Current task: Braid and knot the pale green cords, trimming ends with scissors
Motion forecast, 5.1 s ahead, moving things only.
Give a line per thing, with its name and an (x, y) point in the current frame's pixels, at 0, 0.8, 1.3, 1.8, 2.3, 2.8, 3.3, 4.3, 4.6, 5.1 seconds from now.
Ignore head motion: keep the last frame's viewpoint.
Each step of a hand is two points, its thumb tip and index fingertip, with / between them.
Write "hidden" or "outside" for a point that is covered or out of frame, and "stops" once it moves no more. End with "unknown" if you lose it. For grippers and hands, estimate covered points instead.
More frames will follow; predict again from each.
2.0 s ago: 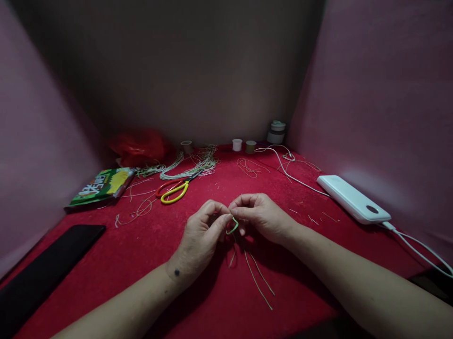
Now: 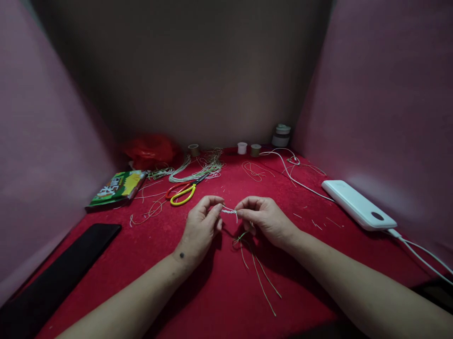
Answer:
pale green braided cord: (234, 216) (239, 225) (253, 234) (254, 236) (236, 224) (230, 224) (234, 218) (250, 194) (250, 194) (246, 201)
scissors with red and yellow handles: (186, 190) (186, 190) (186, 190) (186, 190) (186, 190) (186, 190) (191, 195) (207, 210) (209, 213) (216, 218)
left hand: (225, 204)/(223, 204) (233, 218)/(235, 221) (231, 222)/(239, 227) (233, 216)/(233, 223) (232, 214)/(232, 220) (184, 191)/(185, 188) unknown
right hand: (235, 213)/(237, 213) (235, 217)/(238, 220) (236, 220)/(240, 222) (233, 219)/(235, 218) (234, 220)/(236, 229) (231, 219)/(234, 228) (234, 211)/(236, 219) (252, 189)/(248, 193) (253, 190)/(252, 194) (246, 199)/(247, 203)

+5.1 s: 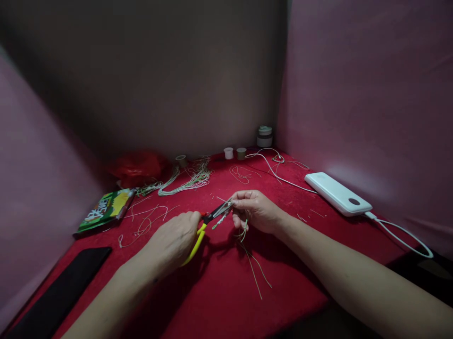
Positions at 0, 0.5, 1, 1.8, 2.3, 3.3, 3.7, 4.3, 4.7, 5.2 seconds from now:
pale green braided cord: (230, 206) (231, 207) (230, 208) (239, 210) (237, 212) (237, 212) (229, 207) (216, 223) (212, 225) (207, 229)
scissors with red and yellow handles: (202, 227) (205, 228) (201, 228) (204, 228) (206, 229) (204, 227) (182, 212) (178, 222) stops
left hand: (197, 229)/(196, 235) (201, 234)/(199, 237) (196, 237)/(197, 238) (200, 231)/(196, 237) (203, 230)/(200, 237) (200, 230)/(198, 233) (179, 220)/(172, 223) (217, 213)/(219, 231) (215, 215)/(215, 222) (209, 212)/(213, 214)
right hand: (229, 204)/(231, 208) (230, 206)/(231, 207) (230, 204)/(232, 208) (234, 205)/(240, 205) (234, 206)/(235, 207) (235, 206)/(236, 207) (232, 208)/(232, 207) (223, 224)/(218, 228) (223, 232)/(217, 238) (222, 218)/(223, 227)

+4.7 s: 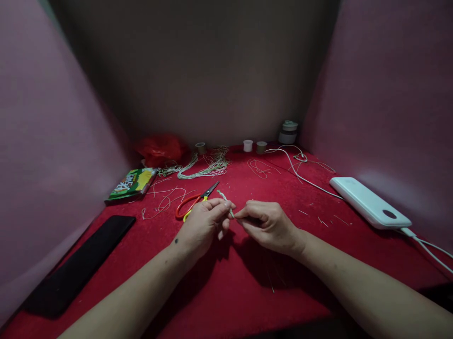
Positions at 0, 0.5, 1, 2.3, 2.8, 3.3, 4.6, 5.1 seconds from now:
pale green braided cord: (231, 212) (225, 215) (245, 228) (241, 218) (240, 213) (261, 218) (256, 229) (256, 229)
glass bottle with mint sleeve: (287, 136) (287, 136) (287, 136) (287, 136) (287, 136) (287, 136) (287, 136) (283, 128)
mint green bottle lid: (290, 125) (290, 125) (290, 125) (290, 125) (290, 125) (290, 125) (290, 125) (287, 113)
left hand: (234, 203)/(233, 210) (230, 199)/(232, 202) (256, 231)/(250, 234) (246, 217)/(244, 232) (248, 220)/(244, 233) (269, 298)/(259, 311) (245, 221)/(238, 236) unknown
right hand: (241, 220)/(235, 225) (243, 207)/(242, 215) (244, 200)/(248, 203) (242, 203)/(247, 208) (250, 192)/(253, 195) (261, 184)/(264, 187) (291, 133)/(294, 132) unknown

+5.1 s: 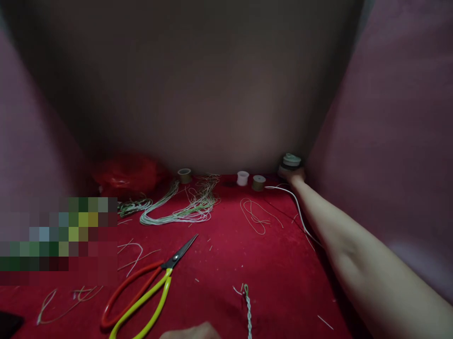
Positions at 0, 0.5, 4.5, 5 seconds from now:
glass bottle with mint sleeve: (291, 168) (287, 157) hidden hidden
mint green bottle lid: (297, 150) (297, 131) outside outside

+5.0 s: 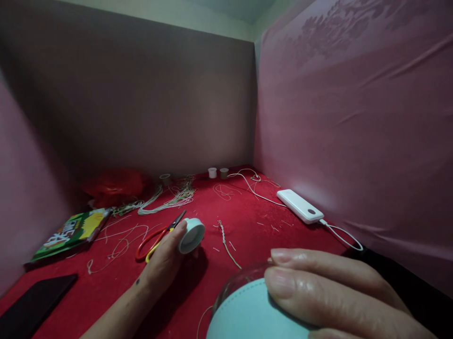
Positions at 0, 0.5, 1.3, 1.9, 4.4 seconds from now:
glass bottle with mint sleeve: hidden (246, 308) (218, 273) (206, 305) (240, 163)
mint green bottle lid: (191, 235) (192, 232) (201, 250) (202, 258) (240, 155)

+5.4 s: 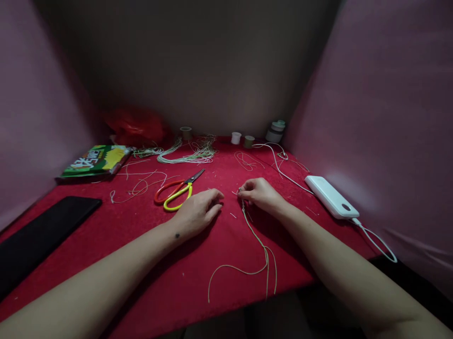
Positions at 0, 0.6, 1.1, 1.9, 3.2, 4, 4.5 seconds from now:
pale green braided cord: (246, 217) (245, 212) (237, 219) (239, 223) (239, 226) (226, 219) (227, 221)
left hand: (220, 205)/(224, 203) (222, 205)/(225, 204) (223, 206)/(224, 204) (224, 207)/(225, 203) (246, 222)/(246, 244) (219, 215)/(212, 222) (219, 216)/(210, 223)
right hand: (239, 196)/(242, 198) (239, 191)/(243, 196) (240, 198)/(244, 203) (265, 250)/(254, 254) (249, 234)/(247, 235) (230, 214)/(225, 215) (231, 219)/(229, 221)

